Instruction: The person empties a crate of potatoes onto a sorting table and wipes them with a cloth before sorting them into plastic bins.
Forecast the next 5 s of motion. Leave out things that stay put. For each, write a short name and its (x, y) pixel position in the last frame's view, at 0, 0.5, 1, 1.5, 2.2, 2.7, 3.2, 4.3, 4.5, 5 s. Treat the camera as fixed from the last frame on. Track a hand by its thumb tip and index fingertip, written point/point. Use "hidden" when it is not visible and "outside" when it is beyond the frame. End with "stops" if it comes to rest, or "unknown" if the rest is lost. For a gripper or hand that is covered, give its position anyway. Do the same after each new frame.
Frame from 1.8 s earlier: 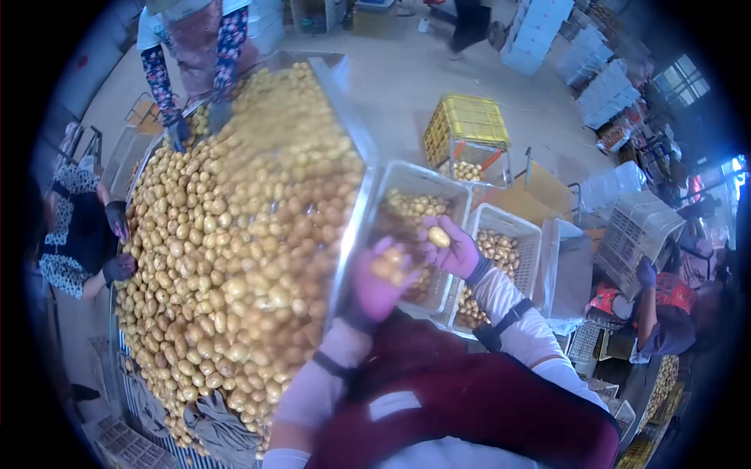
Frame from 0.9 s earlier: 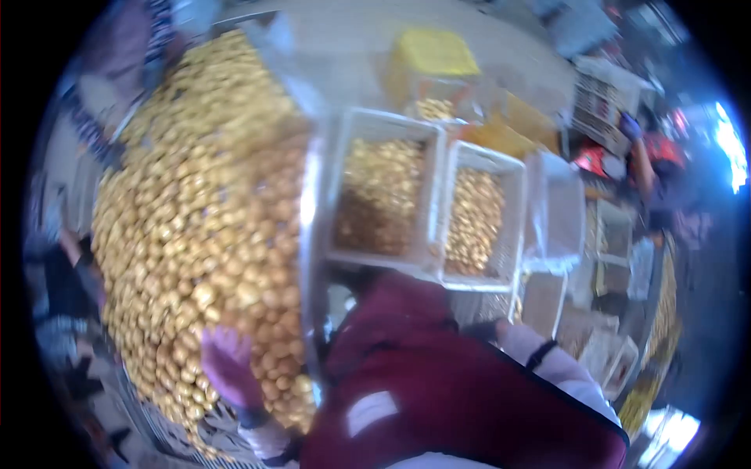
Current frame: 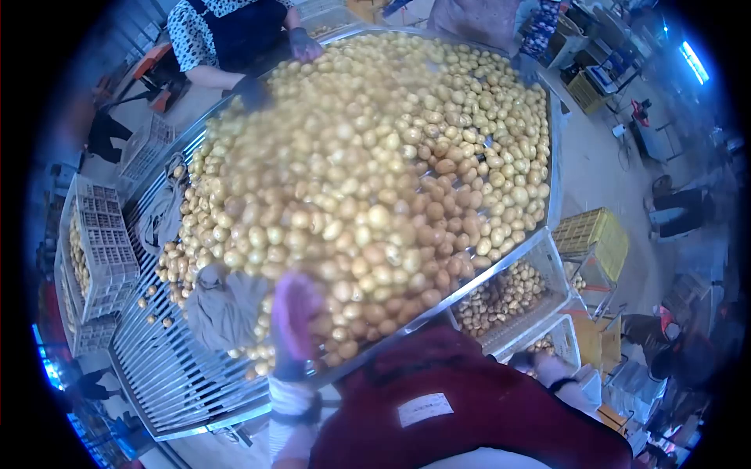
handful of potatoes: hidden hidden hidden (402, 240) (519, 302) hidden hidden hidden hidden hidden
left hand: (280, 297)/(292, 272) (395, 205)/(392, 184) (405, 197)/(405, 179) (387, 247)/(381, 222) (357, 252)/(349, 230) (380, 276)/(365, 246) (399, 268)/(379, 238) (371, 217)/(372, 207) (374, 228)/(371, 220) (372, 222)/(374, 217)
right hand: (535, 317)/(538, 318) (434, 216)/(429, 203) (439, 158)/(431, 164) (429, 207)/(391, 213) (540, 293)/(522, 295) (507, 279)/(528, 267) (443, 163)/(443, 146) (418, 213)/(415, 195) (487, 181)/(488, 173) (441, 172)/(439, 161)

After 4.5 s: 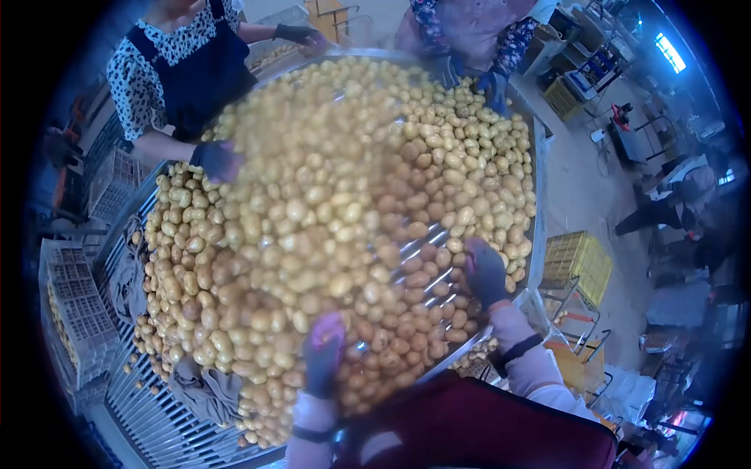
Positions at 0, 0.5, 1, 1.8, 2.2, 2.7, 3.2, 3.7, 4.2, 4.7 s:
left hand: (338, 327)/(335, 315) (334, 325)/(337, 313) (325, 320)/(336, 306) (402, 342)/(405, 310) (323, 356)/(309, 324) (357, 338)/(328, 309) (345, 316)/(315, 285) (365, 263)/(354, 235) (396, 307)/(385, 282) (322, 308)/(302, 289)
right hand: (462, 255)/(464, 245) (409, 252)/(407, 239) (399, 228)/(394, 216) (485, 346)/(467, 326) (564, 331)/(565, 324) (456, 237)/(467, 211) (419, 253)/(418, 239) (365, 170)/(360, 158) (295, 220)/(281, 215) (396, 175)/(395, 165)

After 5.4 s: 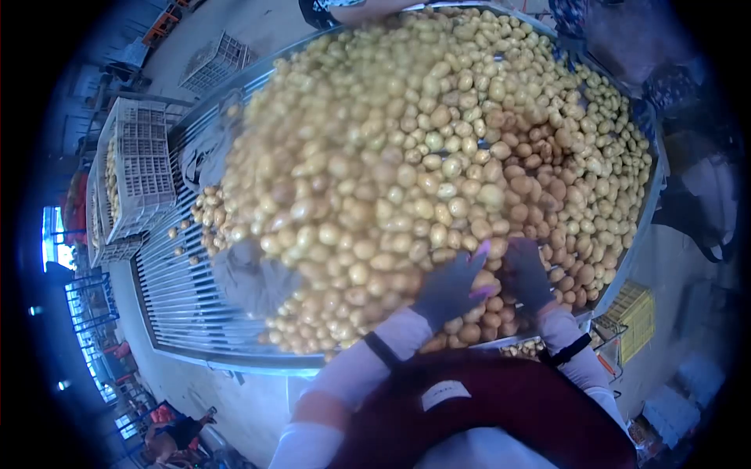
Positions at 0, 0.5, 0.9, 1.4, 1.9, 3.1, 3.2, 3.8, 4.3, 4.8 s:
grey cloth: (252, 279) (252, 279) (252, 279) (252, 279) (252, 279) (236, 285) (241, 286) (251, 305) (319, 296) (327, 319)
left hand: (482, 282)/(480, 252) (428, 167)/(422, 149) (429, 184)/(427, 167) (431, 205)/(429, 189) (462, 325)/(480, 285) (261, 289)/(255, 283) (275, 293)/(275, 287) (264, 310)/(243, 296) (293, 307)/(289, 294) (392, 306)/(396, 286)
right hand: (502, 273)/(503, 262) (511, 260)/(508, 247) (501, 258)/(499, 246) (521, 274)/(522, 263) (544, 325)/(505, 303) (488, 320)/(503, 302) (377, 304)/(380, 281) (314, 242)/(305, 225) (590, 327)/(587, 303) (536, 411)/(539, 405)

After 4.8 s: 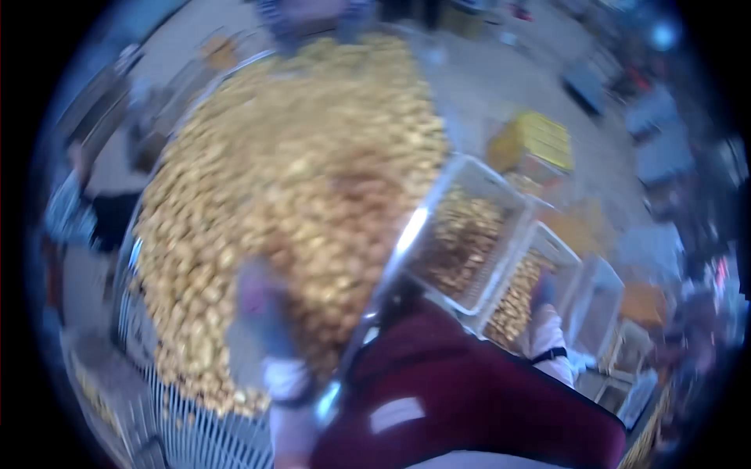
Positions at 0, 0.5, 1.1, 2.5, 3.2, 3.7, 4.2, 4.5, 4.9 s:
grey cloth: (249, 334) (292, 316) (191, 293) (218, 215) (258, 176) (254, 151) (262, 180) (262, 171) (253, 177)
left hand: (273, 284)/(267, 271) (300, 338)/(268, 324) (143, 406)/(137, 387) (208, 229)/(188, 216) (269, 193)/(256, 179) (270, 170)/(256, 165) (276, 208)/(275, 208) (274, 207)/(267, 196) (276, 208)/(270, 204)
right hand: (535, 267)/(534, 262) (305, 267)/(295, 251) (358, 120)/(355, 102) (241, 197)/(236, 182) (270, 152)/(274, 148) (262, 139)/(256, 128) (278, 182)/(262, 171) (273, 184)/(266, 172) (267, 187)/(259, 175)

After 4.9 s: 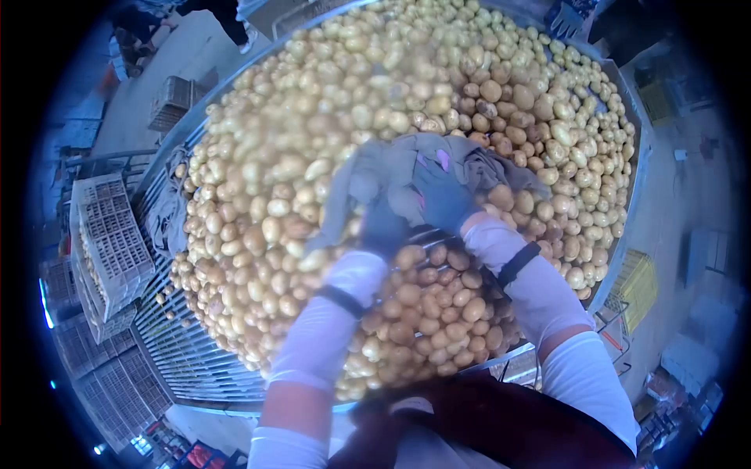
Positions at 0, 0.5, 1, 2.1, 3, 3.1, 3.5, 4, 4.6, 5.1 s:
grey cloth: (401, 174) (398, 253) (431, 312) (369, 199) (402, 176) (407, 186) (416, 201) (435, 246) (414, 313) (525, 416)
left hand: (406, 230)/(399, 213) (313, 285)/(303, 265) (369, 374)/(360, 349) (412, 288)/(404, 266) (444, 277)/(446, 258) (432, 293)/(430, 280) (442, 284)/(436, 257) (376, 335)/(372, 311) (303, 385)/(291, 365) (373, 432)/(363, 406)
right hand: (412, 202)/(411, 177) (455, 236)/(456, 216) (494, 325)/(499, 308) (354, 173)/(342, 147) (416, 181)/(415, 168) (427, 218)/(421, 197) (441, 185)/(431, 159) (478, 287)/(478, 253) (494, 317)/(496, 304) (652, 354)/(662, 349)

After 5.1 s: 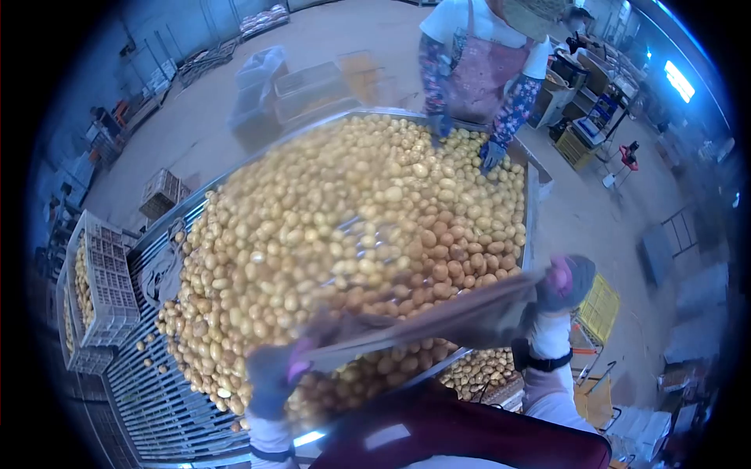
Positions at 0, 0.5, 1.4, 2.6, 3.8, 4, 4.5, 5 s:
grey cloth: (428, 319) (414, 268) (389, 262) (355, 259) (343, 251) (344, 260) (344, 259) (298, 352)
yellow potato: hidden hidden hidden hidden (349, 187) (358, 204) (388, 234) hidden
left hand: (314, 357)/(307, 337) (354, 334)/(344, 310) (349, 324)/(341, 302) (349, 319)/(341, 299) (345, 318)/(339, 300) (348, 323)/(339, 304) (294, 312)/(294, 305) (202, 409)/(186, 388)
right hand: (536, 258)/(545, 252) (443, 252)/(456, 241) (426, 203)/(428, 208) (335, 266)/(342, 264) (336, 217)/(336, 206) (353, 237)/(346, 218) (375, 282)/(367, 251) (403, 333)/(394, 310)

